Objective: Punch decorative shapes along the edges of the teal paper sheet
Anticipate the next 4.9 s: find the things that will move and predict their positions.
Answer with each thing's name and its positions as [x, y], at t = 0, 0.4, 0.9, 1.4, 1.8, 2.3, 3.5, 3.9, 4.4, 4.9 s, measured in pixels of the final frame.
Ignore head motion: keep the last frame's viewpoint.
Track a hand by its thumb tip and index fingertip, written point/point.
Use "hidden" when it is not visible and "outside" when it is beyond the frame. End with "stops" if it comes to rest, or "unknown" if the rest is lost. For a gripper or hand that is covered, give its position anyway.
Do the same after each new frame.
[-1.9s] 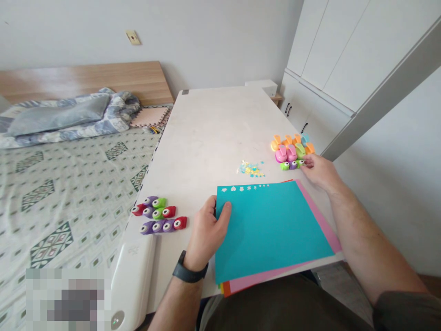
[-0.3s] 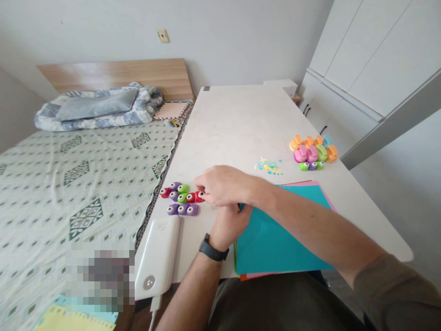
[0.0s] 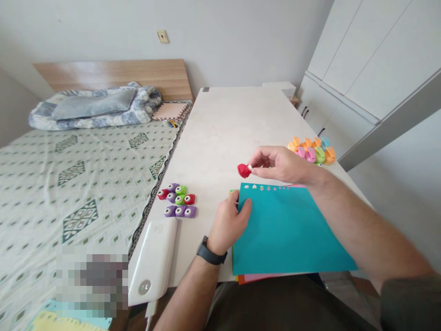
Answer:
small red craft punch: [244, 170] [289, 172] [298, 174] [295, 180] [298, 179] [298, 179] [292, 185] stops
right hand: [253, 173]/[252, 169] [296, 175]/[296, 169] [301, 184]/[294, 171] [299, 188]/[290, 178] [301, 189]/[291, 179] [301, 188]/[292, 179] [293, 193]/[285, 184] [293, 192]/[286, 185] [291, 195]/[285, 186] [290, 195]/[287, 188]

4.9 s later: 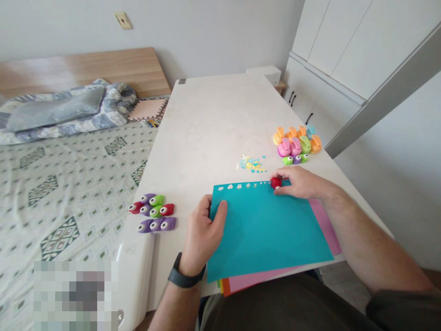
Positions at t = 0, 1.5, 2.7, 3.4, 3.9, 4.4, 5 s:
right hand: [275, 193]/[271, 185] [276, 190]/[272, 184] [275, 190]/[272, 186] [273, 191]/[270, 185] [274, 189]/[270, 183] [273, 185]/[267, 180] [272, 179]/[268, 180]

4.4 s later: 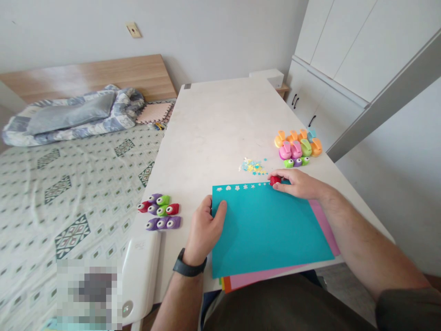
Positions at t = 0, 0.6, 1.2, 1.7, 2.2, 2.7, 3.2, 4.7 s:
right hand: [273, 187]/[268, 182] [272, 181]/[269, 182] [271, 177]/[268, 182] [271, 175]/[268, 180] [270, 179]/[266, 179] [271, 173]/[269, 180] [270, 180]/[267, 178] [273, 173]/[269, 179]

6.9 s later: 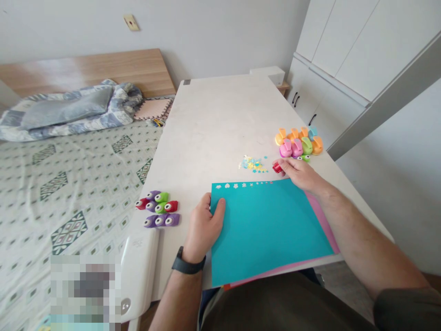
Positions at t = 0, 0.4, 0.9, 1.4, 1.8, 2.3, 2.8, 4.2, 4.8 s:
small red craft punch: [278, 167] [280, 166] [281, 166] [280, 167] [270, 175] [269, 175] [266, 176] stops
left hand: [223, 199]/[222, 203] [224, 200]/[223, 204] [225, 200]/[223, 207] [223, 197]/[213, 188] [259, 182]/[259, 179] [265, 177]/[266, 178] [260, 179]/[263, 184] [260, 182]/[262, 186] [268, 183]/[262, 172]
right hand: [279, 161]/[274, 168] [283, 155]/[275, 166] [286, 153]/[275, 166] [282, 154]/[274, 168] [272, 162]/[265, 177] [271, 163]/[268, 182] [269, 165]/[265, 184] [267, 167]/[264, 186] [268, 167]/[262, 175]

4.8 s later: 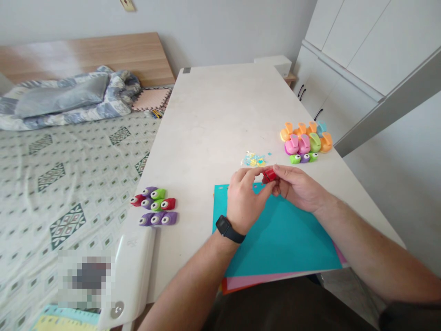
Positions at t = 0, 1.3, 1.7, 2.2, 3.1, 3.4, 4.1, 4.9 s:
small red craft punch: [269, 175] [272, 179] [272, 179] [276, 173] [274, 165] [275, 166] [271, 172] [271, 172]
left hand: [273, 183]/[267, 170] [278, 184]/[271, 178] [279, 184]/[270, 178] [273, 182]/[267, 176] [264, 182]/[263, 177] [265, 181]/[263, 176] stops
right hand: [274, 166]/[267, 174] [272, 168]/[271, 184] [272, 167]/[269, 185] [278, 160]/[269, 176] [275, 160]/[272, 161] [279, 156]/[272, 170] [273, 161]/[267, 178] [273, 162]/[268, 178]

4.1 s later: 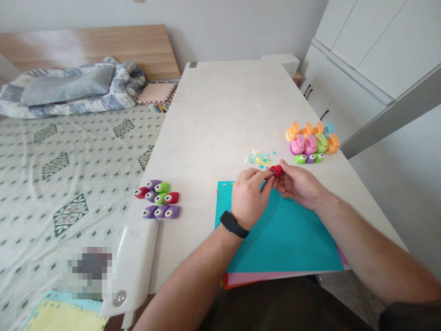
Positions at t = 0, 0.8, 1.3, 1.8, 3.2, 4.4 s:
left hand: [271, 179]/[274, 176] [270, 176]/[271, 177] [263, 170]/[263, 173] [265, 171]/[267, 166] [265, 170]/[266, 172] [226, 191]/[219, 179]
right hand: [279, 160]/[273, 177] [280, 161]/[274, 176] [282, 159]/[273, 173] [283, 157]/[275, 171] [283, 158]/[275, 173] [274, 161]/[270, 163]

